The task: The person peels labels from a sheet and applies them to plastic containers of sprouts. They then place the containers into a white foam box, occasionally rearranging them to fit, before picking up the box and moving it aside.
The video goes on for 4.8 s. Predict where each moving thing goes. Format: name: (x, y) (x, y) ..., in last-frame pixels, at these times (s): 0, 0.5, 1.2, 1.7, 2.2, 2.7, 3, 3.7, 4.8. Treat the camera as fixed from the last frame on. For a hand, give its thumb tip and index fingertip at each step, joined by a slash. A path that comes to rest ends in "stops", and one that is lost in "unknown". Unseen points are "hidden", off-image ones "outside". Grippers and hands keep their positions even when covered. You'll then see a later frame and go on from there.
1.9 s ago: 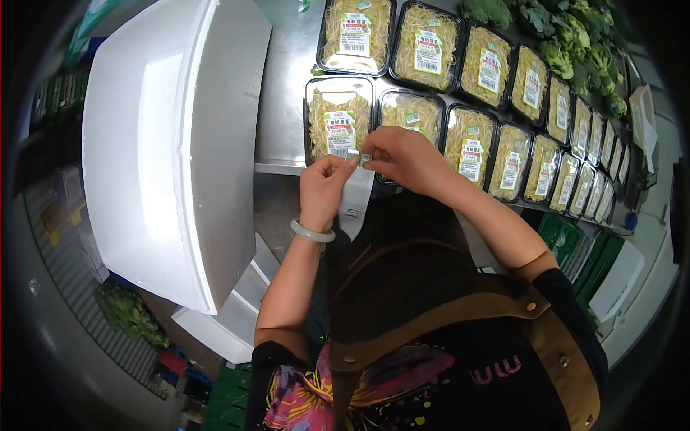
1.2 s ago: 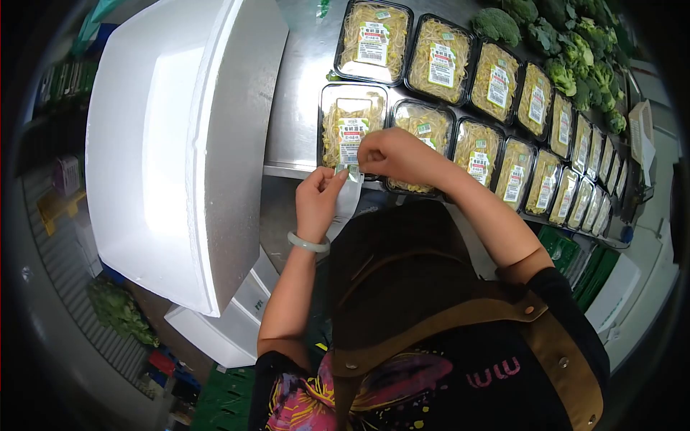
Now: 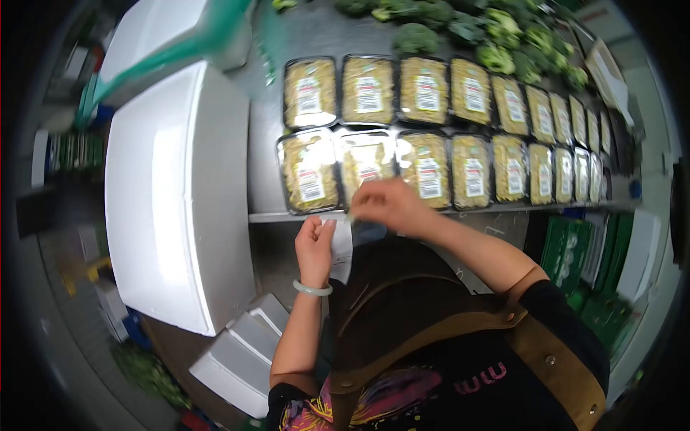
white label backing sheet: (340, 246) (441, 286) (425, 318) hidden hidden hidden (306, 232) hidden hidden
left hand: (333, 224)/(334, 222) (435, 265)/(436, 260) (407, 296)/(415, 302) (301, 280)/(307, 290) (306, 242)/(304, 242) (305, 238)/(303, 242) (291, 237)/(293, 236) (311, 167)/(279, 160) (298, 179)/(276, 173)
right hand: (356, 212)/(359, 208) (441, 311)/(438, 293) (427, 329)/(433, 299) (394, 309)/(397, 294) (399, 263)/(401, 251) (427, 178)/(419, 167) (431, 152)/(428, 134) (431, 155)/(432, 131) (557, 43)/(545, 39)

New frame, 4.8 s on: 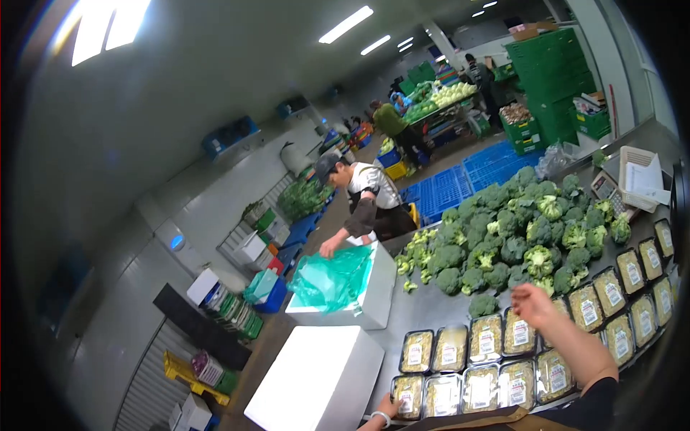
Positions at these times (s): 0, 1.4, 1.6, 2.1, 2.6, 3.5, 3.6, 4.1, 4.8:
black tray of sprouts: (406, 398) (410, 398) (411, 399) (352, 396) (314, 365) (323, 353) stops
black tray of sprouts: (443, 397) (443, 397) (443, 397) (443, 397) (423, 394) (305, 363) (320, 365) (355, 358) (355, 356)
black tray of sprouts: (481, 390) (481, 390) (481, 390) (481, 390) (481, 390) (330, 337) (338, 338) (350, 358) (338, 361)
left hand: (404, 400)/(393, 395) (398, 392)/(391, 392) (398, 397)/(393, 399) (333, 397)/(335, 399) (303, 369)/(305, 374) (294, 360)/(304, 358) (308, 362)/(318, 361) (343, 358)/(351, 364) (344, 359)/(349, 365)
right hand: (521, 277)/(515, 281) (453, 376)/(464, 369) (455, 377)/(462, 369) (453, 380)/(463, 373) (435, 386)/(444, 381) (297, 314)/(307, 311) (302, 316)/(312, 313) (322, 340)/(328, 331) (318, 348)/(323, 339)

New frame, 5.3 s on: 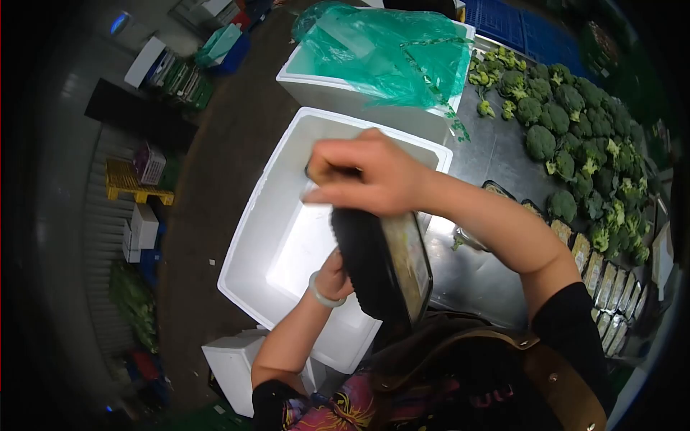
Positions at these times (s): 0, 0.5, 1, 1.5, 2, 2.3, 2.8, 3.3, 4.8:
black tray of sprouts: (383, 264) (325, 212) (326, 205) (325, 206) (328, 207) (333, 208) (336, 217) stops
black tray of sprouts: (488, 212) (488, 212) (488, 212) (488, 212) (488, 212) (489, 212) (436, 268) (347, 255) (501, 274)
left hand: (340, 252)/(372, 227) (309, 201)/(294, 221) (355, 212)/(344, 187) (349, 211)/(345, 184) (356, 210)/(349, 185) (350, 224)/(340, 203) (410, 309)/(396, 234) (332, 246)/(344, 246) (435, 277)/(419, 238)
right hand: (315, 204)/(328, 179) (398, 202)/(400, 199) (392, 207)/(392, 207) (395, 213)/(393, 207) (458, 196)/(469, 190) (481, 245)/(483, 240) (484, 231)/(474, 233) (425, 220)/(421, 222) (513, 299)/(513, 279)

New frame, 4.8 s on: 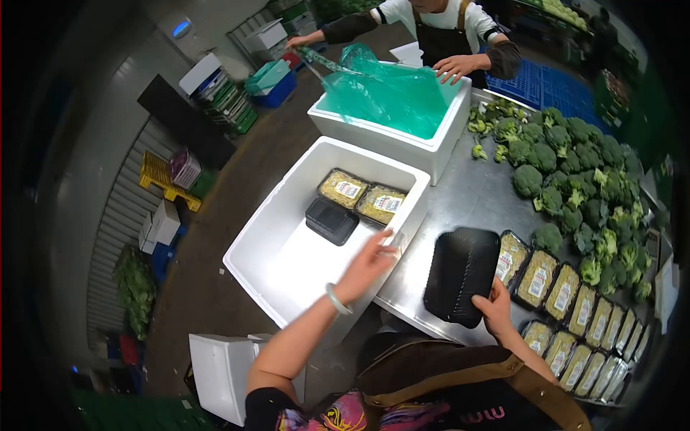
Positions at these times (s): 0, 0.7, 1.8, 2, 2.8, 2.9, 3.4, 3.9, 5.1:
black tray of sprouts: (343, 189) (343, 189) (325, 197) (327, 194) stops
black tray of sprouts: (383, 205) (378, 201) (354, 195) (360, 214) (359, 207) (357, 204) stops
black tray of sprouts: (331, 221) (324, 219) (313, 252) (313, 252) (317, 255) (317, 256) (346, 207) (377, 216) (380, 217)
black tray of sprouts: (461, 276) (449, 299) stops
left hand: (391, 257)/(384, 229) (331, 240)/(345, 213) (342, 210)/(341, 207) (344, 203)/(338, 201) (321, 280)/(324, 243) (319, 277)/(321, 241) (342, 205)/(360, 205) (347, 224)/(349, 229) (329, 203)/(330, 209)
right hand: (469, 297)/(473, 282) (371, 218)/(375, 213) (365, 205)/(365, 200) (370, 222)/(368, 216) (373, 208)/(375, 207) (371, 200)/(370, 198) (360, 187)/(361, 189) (382, 192)/(387, 191) (388, 243)/(385, 212)

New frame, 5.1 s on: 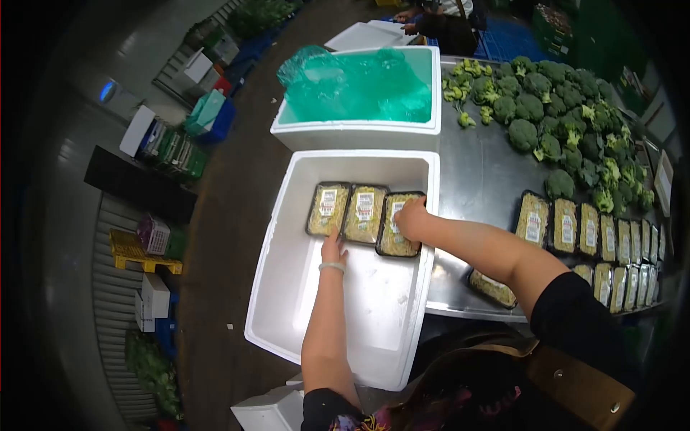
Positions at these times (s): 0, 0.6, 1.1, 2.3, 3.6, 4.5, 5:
white foam box: (345, 265) (345, 265) (345, 265) (345, 265) (345, 265) (396, 271) (386, 279)
black tray of sprouts: (401, 224) (462, 241) stops
black tray of sprouts: (494, 286) (498, 277) (458, 252) (313, 254) (331, 268) stops
black tray of sprouts: (532, 220) (532, 220) (532, 220) (532, 218) (355, 269) (393, 291) (393, 291)
left hand: (334, 227)/(335, 232) (379, 256)/(379, 249) (411, 288)/(411, 255) (303, 250)/(278, 256) (329, 283)/(333, 287) (306, 370)/(271, 345) (411, 333)/(411, 292)
right hand: (418, 248)/(400, 215) (498, 260)/(505, 248) (489, 246)/(493, 242) (534, 249)/(534, 246) (381, 309)/(378, 296) (502, 302)/(499, 293) (557, 246)/(562, 237)

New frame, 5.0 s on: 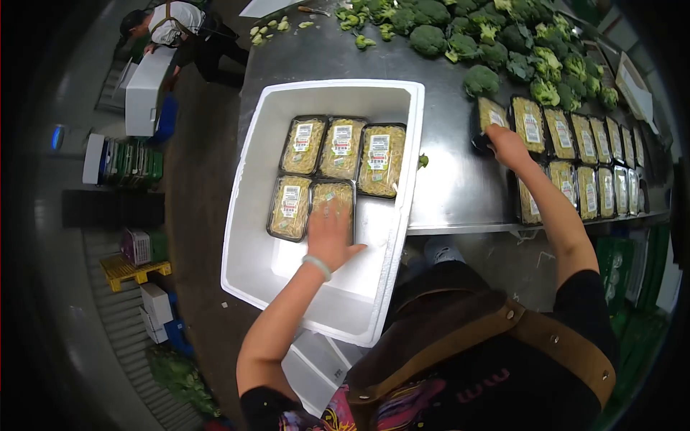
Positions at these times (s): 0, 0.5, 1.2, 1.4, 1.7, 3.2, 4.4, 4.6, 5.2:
black tray of sprouts: (492, 124) (360, 223) (374, 221) (372, 225) (372, 230) (397, 222) stops
black tray of sprouts: (529, 196) (529, 196) (529, 196) (529, 196) (529, 196) (318, 245) (354, 248) stops
black tray of sprouts: (563, 189) (563, 189) (563, 189) (563, 189) (563, 189) (526, 183) (322, 149) (326, 139) (327, 135)
black tray of sprouts: (528, 124) (528, 124) (528, 124) (528, 124) (528, 124) (528, 124) (528, 124) (534, 124) (489, 114)
left hand: (355, 244)/(343, 206) (346, 241)/(349, 204) (337, 233)/(347, 200) (337, 235)/(346, 202) (341, 230)/(349, 202) (309, 263)/(307, 261) (318, 161)/(325, 157) (320, 149)/(323, 150) (343, 150)/(335, 130)
right hand: (491, 143)/(493, 134) (353, 260)/(350, 222) (363, 260)/(360, 252) (371, 257)/(361, 243) (377, 248)/(367, 237) (549, 200)/(550, 199) (441, 129)/(441, 113) (523, 149)/(520, 138) (492, 157)/(491, 147)

